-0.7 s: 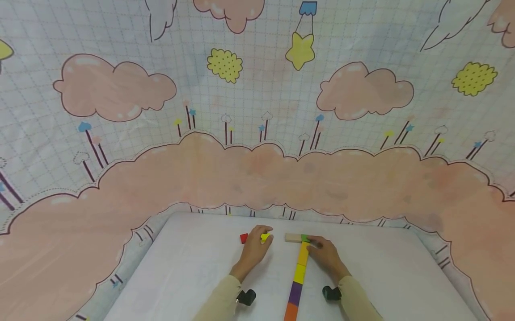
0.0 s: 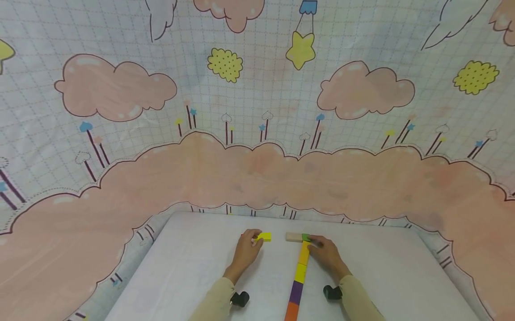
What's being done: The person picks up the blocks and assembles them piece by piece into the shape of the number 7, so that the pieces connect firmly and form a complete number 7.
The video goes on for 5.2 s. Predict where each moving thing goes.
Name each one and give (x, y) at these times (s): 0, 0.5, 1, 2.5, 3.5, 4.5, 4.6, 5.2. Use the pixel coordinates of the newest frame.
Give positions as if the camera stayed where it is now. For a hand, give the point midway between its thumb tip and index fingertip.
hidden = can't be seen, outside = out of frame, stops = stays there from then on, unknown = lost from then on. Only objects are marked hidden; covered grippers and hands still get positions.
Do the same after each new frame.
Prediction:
yellow rectangular block: (263, 237) (262, 237) (263, 237) (262, 236) (262, 237) (271, 236) stops

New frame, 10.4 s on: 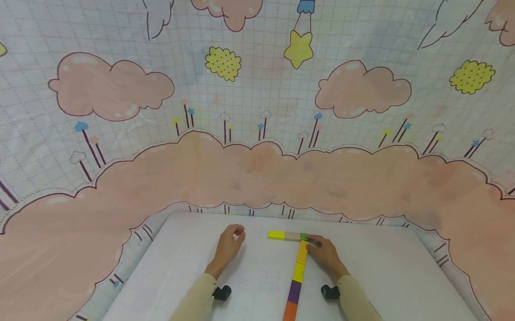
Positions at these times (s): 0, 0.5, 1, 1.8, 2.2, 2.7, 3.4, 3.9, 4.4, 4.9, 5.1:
small red cube: (238, 231) (238, 231) (239, 230) (239, 230) (239, 229) (238, 230) (238, 232) (242, 232) (245, 230) (249, 228) (251, 229)

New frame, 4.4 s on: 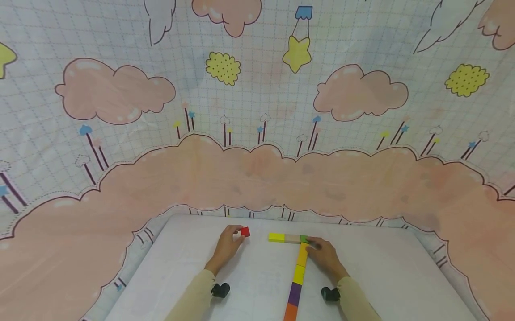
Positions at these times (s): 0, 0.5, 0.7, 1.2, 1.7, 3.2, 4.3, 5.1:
small red cube: (245, 232) (250, 230) (251, 231) (255, 232) (257, 234) (262, 238) stops
left hand: (239, 232) (244, 231) (246, 231) (249, 232) (252, 233) (257, 237) stops

